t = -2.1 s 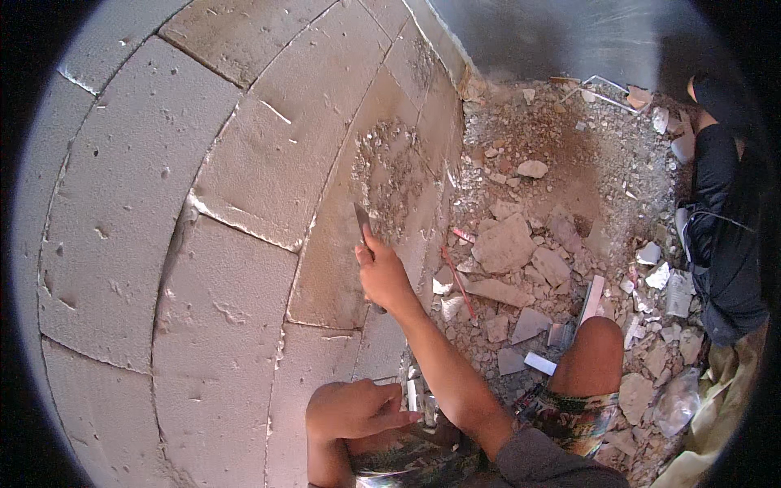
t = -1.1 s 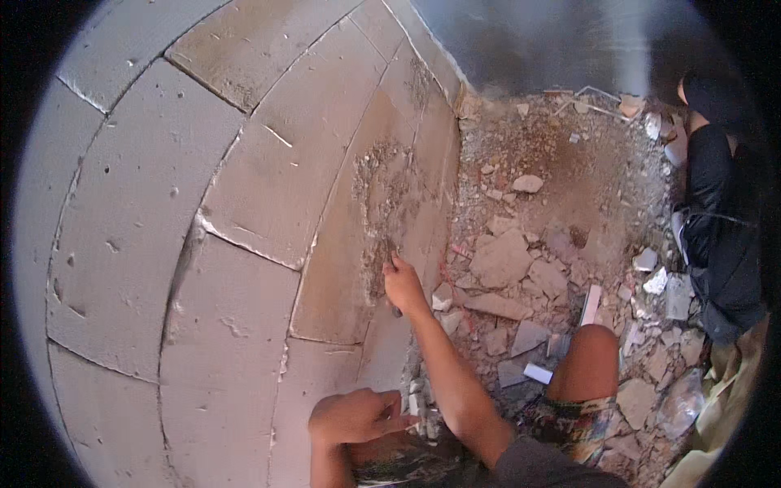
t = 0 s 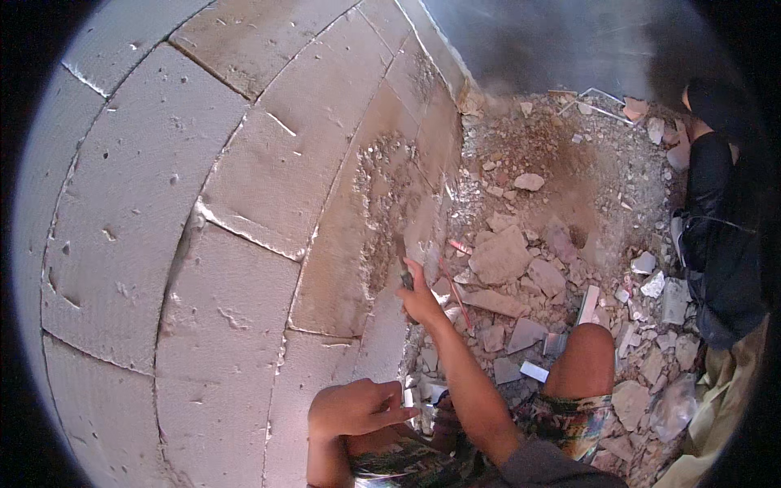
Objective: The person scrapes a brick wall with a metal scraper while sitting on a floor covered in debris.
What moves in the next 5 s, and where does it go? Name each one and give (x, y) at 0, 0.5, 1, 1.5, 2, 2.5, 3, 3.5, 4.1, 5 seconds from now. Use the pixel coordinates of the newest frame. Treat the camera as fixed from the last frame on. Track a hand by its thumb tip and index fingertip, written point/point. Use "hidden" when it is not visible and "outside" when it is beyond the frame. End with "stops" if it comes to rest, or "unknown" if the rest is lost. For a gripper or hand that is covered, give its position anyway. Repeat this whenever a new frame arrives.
metal scraper: (403, 262) (387, 244) (376, 226) (368, 207) (364, 210) (367, 199) (366, 207) (369, 220) (387, 234) (388, 219)
left hand: (413, 413)/(388, 410) (417, 403)/(395, 399) (410, 405)/(386, 402) (413, 403)/(390, 397) (415, 404)/(390, 400) (419, 402)/(396, 397) (417, 402)/(395, 398) (425, 403)/(398, 398) (419, 403)/(393, 401) (411, 404)/(387, 401)
right hand: (399, 288)/(403, 261) (393, 262)/(395, 242) (375, 244)/(378, 228) (367, 224)/(370, 208) (365, 224)/(367, 208) (368, 215)/(369, 207) (366, 225)/(368, 209) (375, 239)/(374, 220) (383, 255)/(385, 241) (389, 236)/(391, 222)

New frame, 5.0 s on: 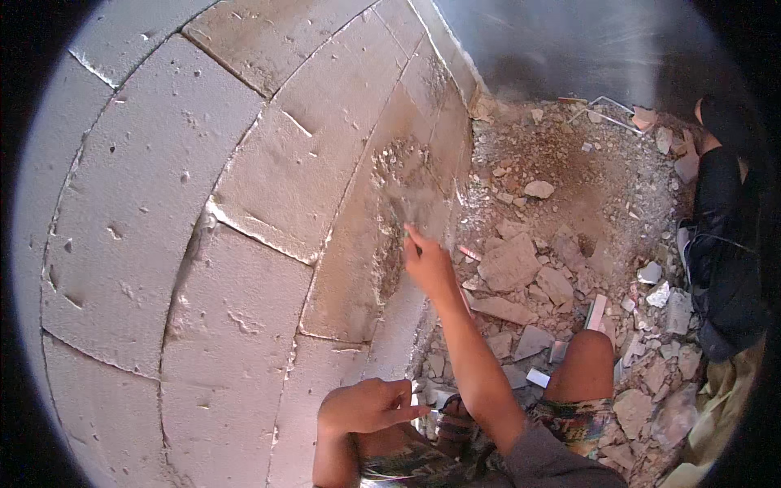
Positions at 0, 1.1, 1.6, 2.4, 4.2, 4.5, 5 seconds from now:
metal scraper: (404, 224) (398, 199) (404, 200) (392, 193) (383, 181) (376, 176) (396, 172)
right hand: (404, 242)/(406, 227) (397, 224)/(399, 210) (406, 219)/(407, 204) (396, 211)/(397, 197) (388, 197)/(389, 185) (378, 199)/(376, 197) (396, 197)/(395, 189)

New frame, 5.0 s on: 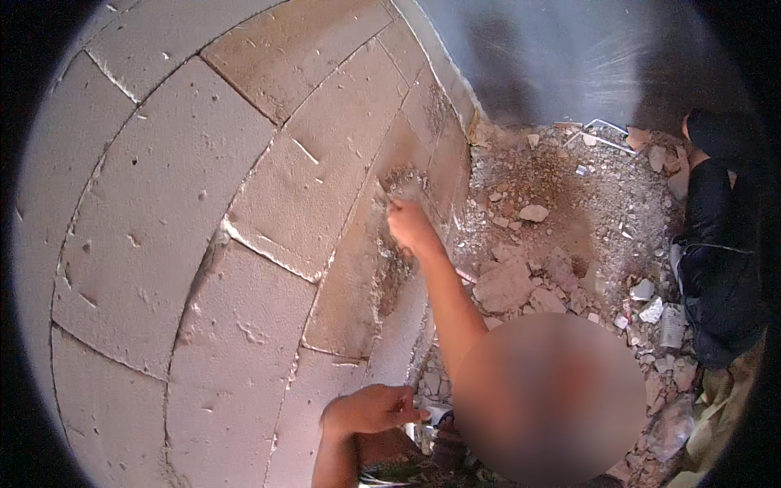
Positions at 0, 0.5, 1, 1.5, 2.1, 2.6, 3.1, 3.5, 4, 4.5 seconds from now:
metal scraper: (389, 198) (403, 251) (400, 239) (400, 212) (399, 207) (404, 208) (401, 205) (390, 208) (453, 311) (498, 317)
left hand: (425, 417)/(401, 415) (421, 412)/(398, 413) (417, 412)/(394, 412) (426, 413)/(401, 412) (429, 414)/(405, 411) (425, 415)/(403, 413) (423, 413)/(403, 412) (423, 411)/(404, 411) (422, 387)/(404, 377) (498, 364)/(480, 318)
right hand: (388, 221)/(388, 214) (406, 260)/(406, 249) (400, 240)/(401, 231) (395, 221)/(396, 214) (406, 214)/(406, 207) (399, 219)/(400, 213) (401, 215)/(401, 213) (388, 211)/(388, 207) (448, 315)/(451, 300) (509, 323)/(505, 307)

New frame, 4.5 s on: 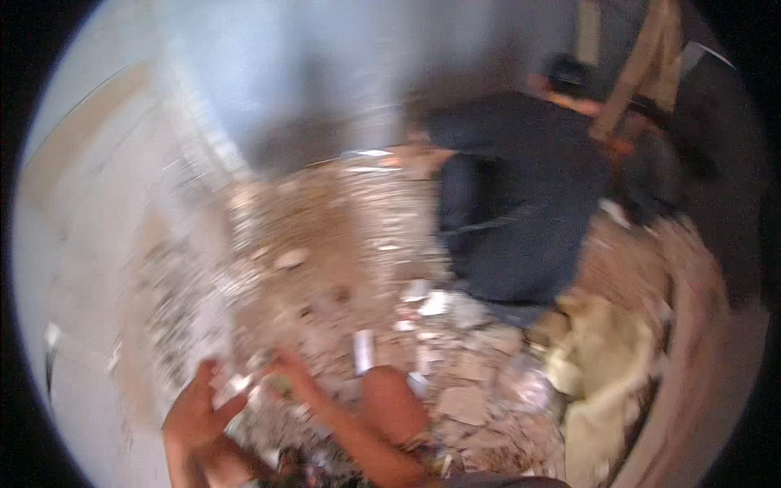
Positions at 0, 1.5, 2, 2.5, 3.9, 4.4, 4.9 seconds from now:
metal scraper: (269, 364) (221, 287) (239, 331) (234, 336) (250, 353) (246, 353) (247, 345)
left hand: (252, 404)/(228, 370) (223, 288)/(221, 303) (284, 359)/(283, 357) (252, 396)/(248, 393) (245, 403)/(237, 400) stops
right hand: (277, 366)/(275, 353) (219, 292)/(223, 280) (241, 330)/(248, 339) (232, 341)/(241, 347) (247, 353)/(252, 358) (244, 350)/(249, 356) (243, 346)/(249, 348)

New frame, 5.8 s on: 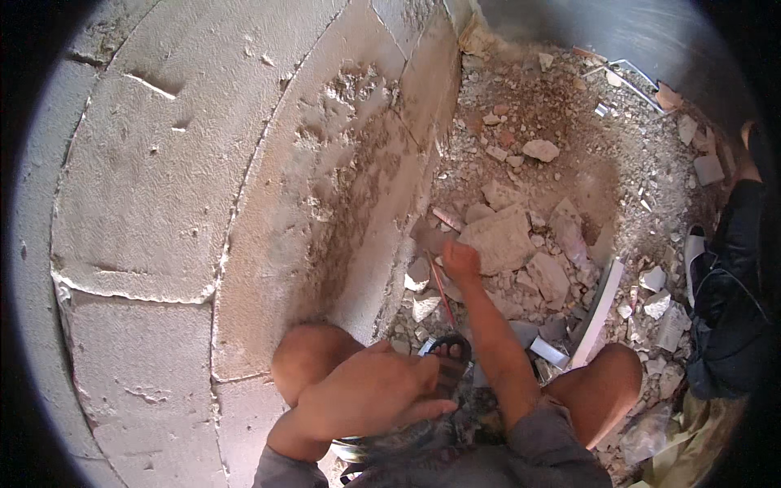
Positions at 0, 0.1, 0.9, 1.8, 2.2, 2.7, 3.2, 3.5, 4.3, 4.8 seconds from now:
metal scraper: (437, 244) (437, 242) (413, 243) (377, 281) (367, 276) (375, 265) (372, 280) (377, 265) (377, 256) (372, 264)
left hand: (457, 410)/(420, 390) (457, 413)/(419, 393) (457, 412)/(424, 390) (418, 438)/(403, 405) (424, 442)/(405, 414) (438, 444)/(416, 414) (432, 442)/(411, 416) (429, 450)/(408, 425) (437, 450)/(410, 423) (439, 453)/(416, 426)
right hand: (433, 240)/(436, 248) (437, 238)/(441, 248) (418, 239)/(420, 251) (374, 295)/(378, 269) (366, 299)/(369, 275) (370, 284)/(376, 259) (368, 300)/(372, 273) (374, 284)/(378, 257) (373, 271)/(375, 248) (371, 273)/(374, 249)

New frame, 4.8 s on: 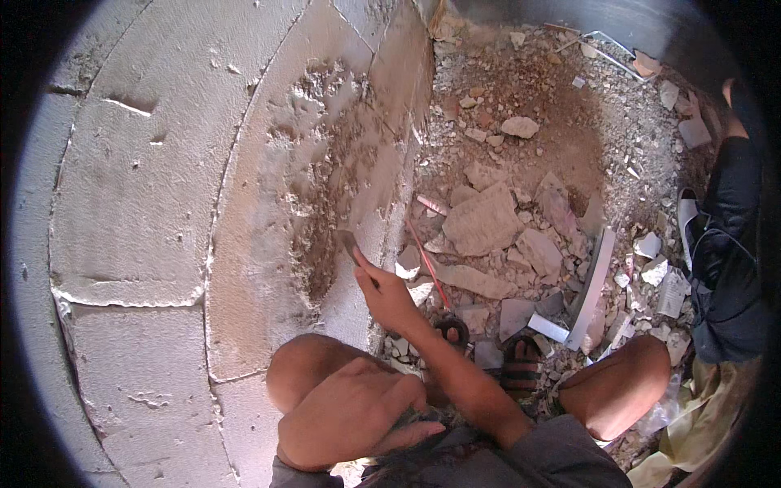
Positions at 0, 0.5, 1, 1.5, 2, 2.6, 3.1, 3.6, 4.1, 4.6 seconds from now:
metal scraper: (356, 255) (358, 240) (357, 238) (359, 244) (362, 242) (367, 244) (367, 218) (360, 218) (362, 216) (376, 209)
left hand: (434, 436)/(409, 410) (449, 428)/(422, 402) (437, 423)/(409, 399) (441, 424)/(416, 401) (434, 421)/(408, 399) (431, 417)/(404, 395) (443, 413)/(415, 391) (444, 413)/(414, 391) (441, 418)/(412, 396) (443, 421)/(413, 398)
right hand: (356, 264)/(357, 240) (355, 254)/(355, 233) (356, 251)/(356, 235) (356, 258)/(360, 237) (361, 256)/(364, 234) (366, 255)/(369, 235) (361, 230)/(363, 209) (358, 238)/(358, 229) (361, 230)/(362, 216) (374, 221)/(377, 206)

